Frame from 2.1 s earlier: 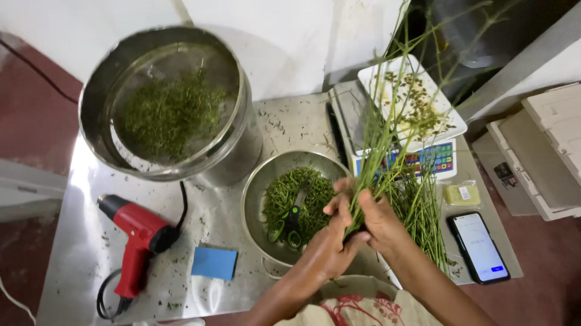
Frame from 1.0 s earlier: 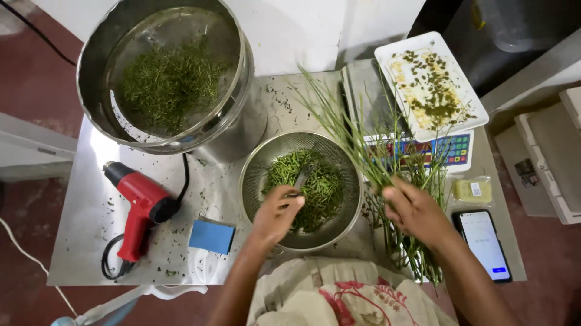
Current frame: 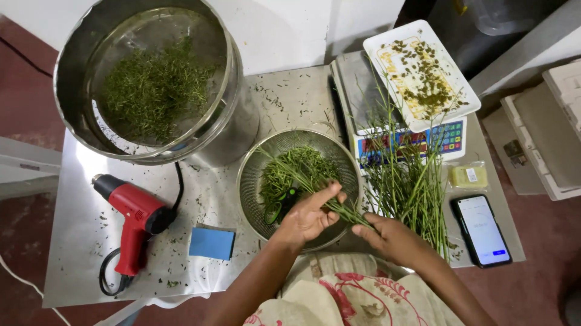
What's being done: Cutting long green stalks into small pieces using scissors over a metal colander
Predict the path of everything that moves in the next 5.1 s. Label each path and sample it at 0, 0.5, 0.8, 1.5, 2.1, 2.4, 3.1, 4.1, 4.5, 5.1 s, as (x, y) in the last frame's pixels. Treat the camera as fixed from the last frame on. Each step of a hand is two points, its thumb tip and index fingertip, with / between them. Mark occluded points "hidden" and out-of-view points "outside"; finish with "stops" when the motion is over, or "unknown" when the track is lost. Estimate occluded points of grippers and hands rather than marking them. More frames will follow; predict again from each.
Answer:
black and green scissors: (287, 197) (287, 197) (287, 197) (296, 190) (292, 201) (296, 204) (297, 202) (301, 204) (293, 207) (302, 209)
bunch of long green stalks: (343, 210) (339, 213) (342, 209) (366, 215) (412, 211) (423, 212) (403, 219) (399, 218) (405, 214) (393, 214)
left hand: (338, 188)/(339, 188) (338, 187)/(352, 202) (340, 191)/(348, 208) (293, 219)/(285, 188) (303, 221)/(291, 211) (299, 227)/(306, 211) (304, 217)/(302, 218) (305, 218)/(308, 215) (294, 229)/(301, 214) (308, 222)/(306, 221)
right hand: (354, 229)/(362, 213) (362, 235)/(354, 219) (365, 228)/(355, 211) (393, 237)/(384, 218) (435, 230)/(422, 210) (444, 235)/(432, 215) (426, 237)/(419, 216) (418, 232)/(411, 213) (424, 227)/(416, 207) (414, 223)/(404, 209)

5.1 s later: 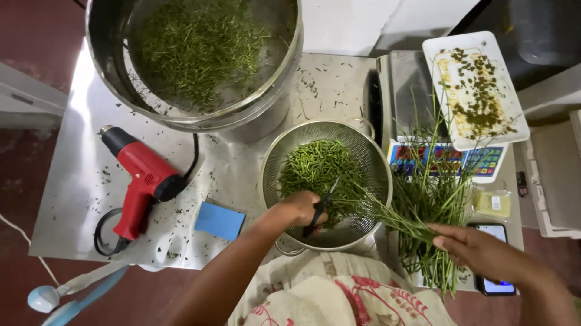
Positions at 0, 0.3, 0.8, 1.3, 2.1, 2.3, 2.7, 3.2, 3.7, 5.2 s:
black and green scissors: (320, 205) (322, 204) (328, 205) (316, 206) (330, 209) (330, 209) (329, 205) (322, 202) (327, 202) (330, 219)
bunch of long green stalks: (413, 228) (414, 221) (417, 218) (436, 207) (421, 224) (421, 220) (416, 216) (433, 204) (425, 227) (412, 240)
left hand: (324, 219)/(321, 218) (323, 219)/(322, 227) (335, 220)/(332, 228) (324, 221)/(319, 226) (334, 225)/(338, 219) (335, 222)/(340, 219) (338, 218)/(339, 215) (323, 201)/(330, 210) (331, 230)/(343, 207) (335, 236)/(344, 232)
right hand: (436, 242)/(424, 225) (438, 233)/(424, 217) (447, 231)/(432, 215) (467, 222)/(453, 203) (442, 238)/(426, 219) (439, 229)/(423, 214) (430, 221)/(417, 209) (450, 213)/(436, 196) (446, 235)/(412, 232) (433, 246)/(414, 232)

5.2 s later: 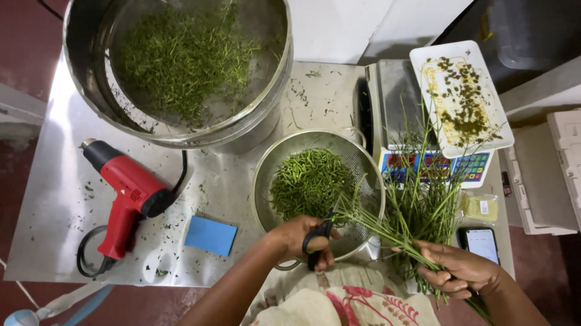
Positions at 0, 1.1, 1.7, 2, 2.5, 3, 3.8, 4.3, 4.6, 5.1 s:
black and green scissors: (324, 229) (323, 216) (315, 216) (320, 236) (322, 228) (320, 218) (322, 209) (322, 210) (320, 216) (321, 215)
bunch of long green stalks: (405, 246) (406, 242) (413, 236) (424, 236) (405, 239) (396, 219) (399, 206) (401, 215) stops
left hand: (330, 247)/(338, 242) (324, 238)/(320, 232) (321, 242)/(328, 238) (317, 262)/(330, 230) (325, 246)/(333, 229) (327, 231)/(328, 236) (332, 229)/(333, 215) (325, 231)/(334, 215) (325, 230)/(325, 228) (327, 227)/(330, 226)
right hand: (426, 252)/(406, 237) (417, 250)/(405, 234) (431, 247)/(419, 225) (440, 247)/(424, 223) (422, 251)/(409, 230) (402, 221)/(393, 208) (404, 210)/(395, 195) (413, 223)/(399, 204) (407, 214)/(393, 205) (402, 215)/(388, 205)

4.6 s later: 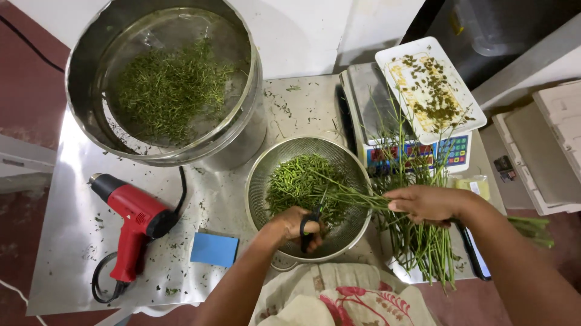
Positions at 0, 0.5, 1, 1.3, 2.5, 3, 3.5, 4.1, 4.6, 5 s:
black and green scissors: (315, 217) (317, 217) (311, 219) (293, 207) (299, 228) (304, 224) (297, 216) (310, 216) (303, 211) (309, 223)
bunch of long green stalks: (387, 203) (386, 206) (383, 199) (388, 202) (397, 221) (399, 252) (396, 244) (391, 237) (398, 230) (397, 222)
left hand: (321, 230)/(322, 229) (324, 228)/(327, 227) (322, 227)/(317, 237) (298, 223)/(287, 200) (296, 232)/(305, 221) (304, 248)/(317, 215) (297, 230)/(307, 215) (306, 232)/(321, 220) (304, 226)/(312, 214) (309, 242)/(325, 208)
right hand: (395, 203)/(383, 197) (389, 204)/(376, 198) (390, 197)/(377, 190) (398, 206)/(383, 193) (415, 225)/(385, 227) (417, 255)/(399, 243) (411, 248)/(388, 240) (401, 236)/(397, 254) (407, 226)/(393, 230) (407, 221)/(379, 217)

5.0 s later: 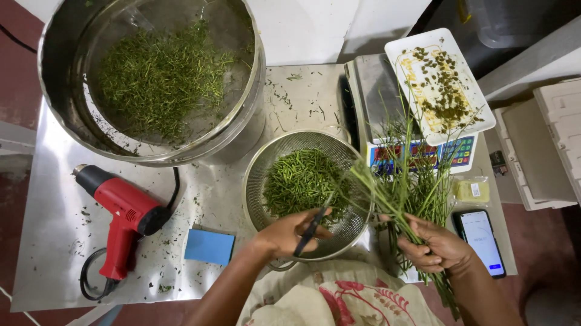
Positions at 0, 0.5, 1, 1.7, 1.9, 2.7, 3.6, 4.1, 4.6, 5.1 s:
black and green scissors: (314, 225) (310, 217) (308, 214) (310, 215) (301, 214) (306, 208) (313, 216) (312, 216) (297, 226) (320, 231)
bunch of long green stalks: (403, 225) (382, 234) (382, 212) (385, 205) (395, 199) (405, 213) (404, 220) (401, 218) (405, 208) (391, 224)
left hand: (314, 246)/(330, 208) (309, 238)/(320, 212) (312, 227)/(315, 224) (316, 227)/(318, 224) (310, 234)/(312, 215) (318, 226)/(318, 221) (321, 237)/(328, 225) (319, 232)/(323, 229) (299, 256)/(312, 223) (318, 261)/(340, 215)
right hand: (414, 224)/(385, 218) (386, 237)/(374, 222) (381, 214)/(371, 211) (385, 205)/(374, 200) (395, 202)/(385, 188) (379, 207)/(377, 194) (383, 210)/(375, 198) (376, 207)/(371, 197) (411, 211)/(397, 183) (398, 226)/(373, 210)

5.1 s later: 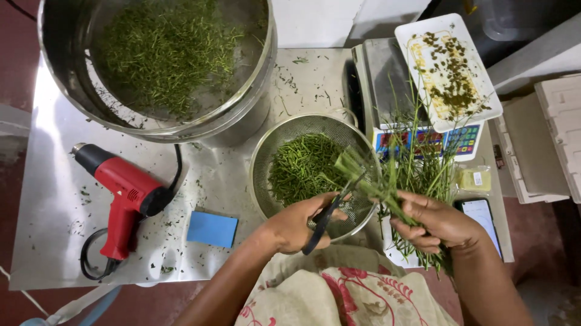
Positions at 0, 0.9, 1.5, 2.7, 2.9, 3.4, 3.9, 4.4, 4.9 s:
black and green scissors: (329, 212) (320, 200) (314, 205) (322, 196) (312, 194) (304, 202) (312, 206) (325, 199) (323, 197)
bunch of long green stalks: (398, 206) (388, 206) (391, 209) (361, 185) (356, 183) (388, 206) (392, 195) (405, 213) (408, 208)
left hand: (326, 240)/(348, 196) (321, 222)/(333, 193) (318, 217)/(320, 214) (334, 202)/(332, 214) (325, 199)/(323, 205) (318, 224)/(320, 205) (319, 243)/(317, 195) (329, 219)/(331, 205) (329, 210)/(330, 209)
right hand: (406, 208)/(380, 193) (394, 209)/(383, 189) (377, 203)/(368, 194) (369, 187)/(370, 185) (364, 181)/(365, 179) (393, 209)/(387, 194) (393, 197)/(385, 182) (376, 201)/(371, 191) (376, 195)/(367, 188)

